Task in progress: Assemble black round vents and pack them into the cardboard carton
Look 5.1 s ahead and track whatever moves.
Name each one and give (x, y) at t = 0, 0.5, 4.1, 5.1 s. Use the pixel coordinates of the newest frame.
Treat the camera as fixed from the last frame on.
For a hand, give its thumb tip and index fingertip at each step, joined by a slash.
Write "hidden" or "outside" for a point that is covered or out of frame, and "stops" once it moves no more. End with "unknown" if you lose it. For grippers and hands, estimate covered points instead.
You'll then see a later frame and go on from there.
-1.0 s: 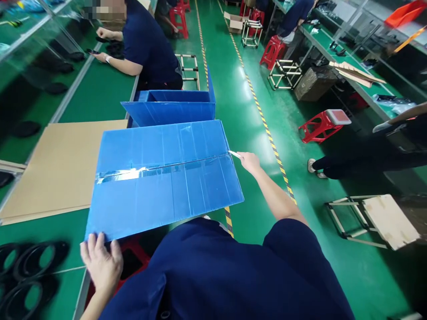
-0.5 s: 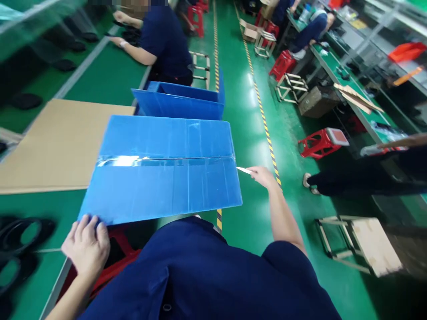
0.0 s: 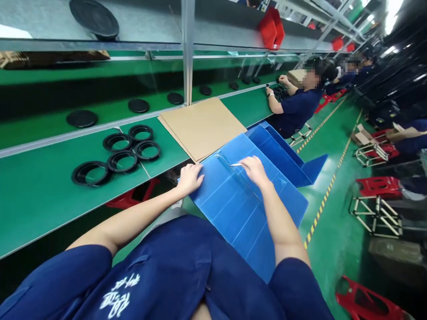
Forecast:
white utility knife: (238, 164) (217, 149) (163, 149) (163, 149)
blue corrugated plastic box: (244, 203) (223, 172) (245, 239) (227, 218)
left hand: (203, 176)/(204, 168) (194, 168)/(199, 166) (171, 240)/(191, 216) (200, 233)/(223, 224)
right hand: (243, 165)/(238, 166) (217, 141)/(214, 148) (212, 318)/(214, 293) (231, 230)/(236, 218)

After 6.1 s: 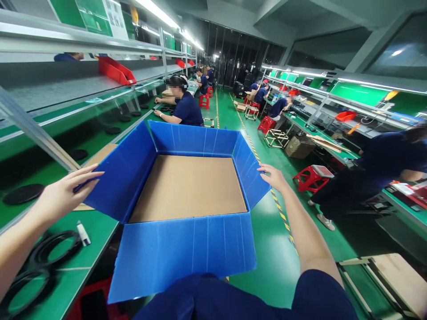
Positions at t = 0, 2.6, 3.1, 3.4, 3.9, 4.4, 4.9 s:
blue corrugated plastic box: (189, 200) (207, 200) (217, 202) (210, 207) (201, 197) (210, 189) (202, 189)
flat brown cardboard sheet: (190, 188) (45, 81) (104, 163) (101, 170) (97, 182) stops
left hand: (98, 180)/(103, 176) outside (97, 181)/(100, 183) unknown
right hand: (262, 174)/(257, 171) (195, 225)/(196, 228) (198, 228)/(201, 229) (198, 228)/(200, 225) (209, 237)/(206, 217) (216, 224)/(222, 218) (214, 229)/(217, 216)

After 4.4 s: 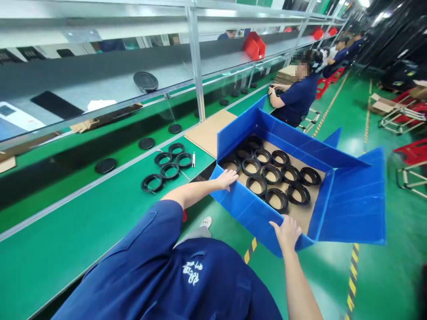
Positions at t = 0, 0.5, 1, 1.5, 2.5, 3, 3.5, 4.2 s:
blue corrugated plastic box: (277, 182) (269, 177) (264, 186) stops
bunch of black vent rings: (245, 171) (245, 171) (249, 162) (246, 159) (252, 159) (111, 204) (72, 225) (43, 246)
bunch of black vent rings: (284, 185) (284, 185) (284, 185) (284, 185) (288, 186) (226, 178) (156, 169) (136, 191)
left hand: (230, 190)/(236, 180) (252, 170)/(248, 156) (248, 166)/(251, 157) (248, 161)/(250, 154) (248, 167)/(254, 157) (117, 208)/(114, 198) (78, 225)/(76, 219) (38, 246)/(33, 245)
right hand: (274, 218)/(282, 218) (270, 220)/(279, 213) (271, 214)/(275, 207) (247, 167)/(252, 160) (278, 193)/(280, 178) unknown

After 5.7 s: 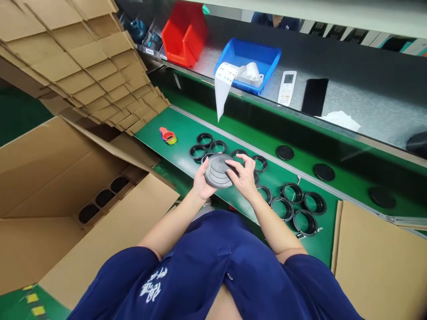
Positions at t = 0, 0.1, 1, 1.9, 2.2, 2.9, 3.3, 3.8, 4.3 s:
black round louvered vent cover: (220, 171) (215, 172) (199, 160) (204, 140) (203, 136) stops
black round louvered vent cover: (285, 153) (285, 153) (285, 153) (285, 153) (285, 153) (272, 148) (211, 158) (208, 169) (206, 168)
left hand: (208, 158)/(220, 156) (201, 159)/(215, 157) (180, 141)/(202, 145) (165, 162)/(173, 163) (168, 165)/(176, 166) (195, 168)/(198, 167) (204, 142)/(211, 142) (195, 151)/(210, 152) (188, 151)/(207, 153)
right hand: (228, 171)/(228, 163) (224, 171)/(219, 165) (208, 146)/(200, 150) (194, 145)/(202, 132) (191, 134)/(196, 127) (276, 139)/(274, 141) (217, 156)/(219, 162) (215, 161)/(208, 163) (219, 156)/(207, 157)

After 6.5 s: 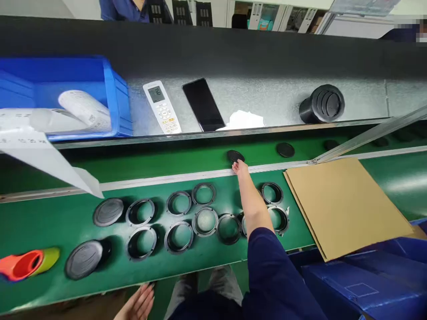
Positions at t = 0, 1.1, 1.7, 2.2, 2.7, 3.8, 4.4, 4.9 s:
black round louvered vent cover: (84, 259) (84, 259) (84, 259) (84, 259) (84, 259) hidden outside outside
black round louvered vent cover: (236, 157) (118, 317) (133, 301) (151, 244) (143, 252) (123, 303) outside outside
right hand: (236, 155)/(235, 158) outside outside (133, 280)/(128, 247) (127, 282)/(120, 258) outside outside outside

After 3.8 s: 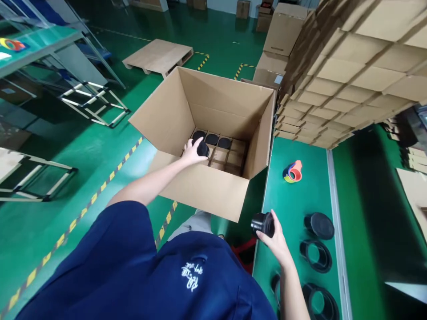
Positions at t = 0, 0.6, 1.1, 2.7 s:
black round louvered vent cover: (202, 149) (193, 137) (195, 135) (227, 140)
black round louvered vent cover: (266, 225) (223, 147) (237, 145) hidden
left hand: (208, 161)/(203, 140) (197, 150)/(197, 140) (197, 150)/(198, 144) unknown
right hand: (259, 229)/(272, 211) (218, 152)/(228, 140) (232, 146)/(242, 140) (246, 192)/(245, 191)

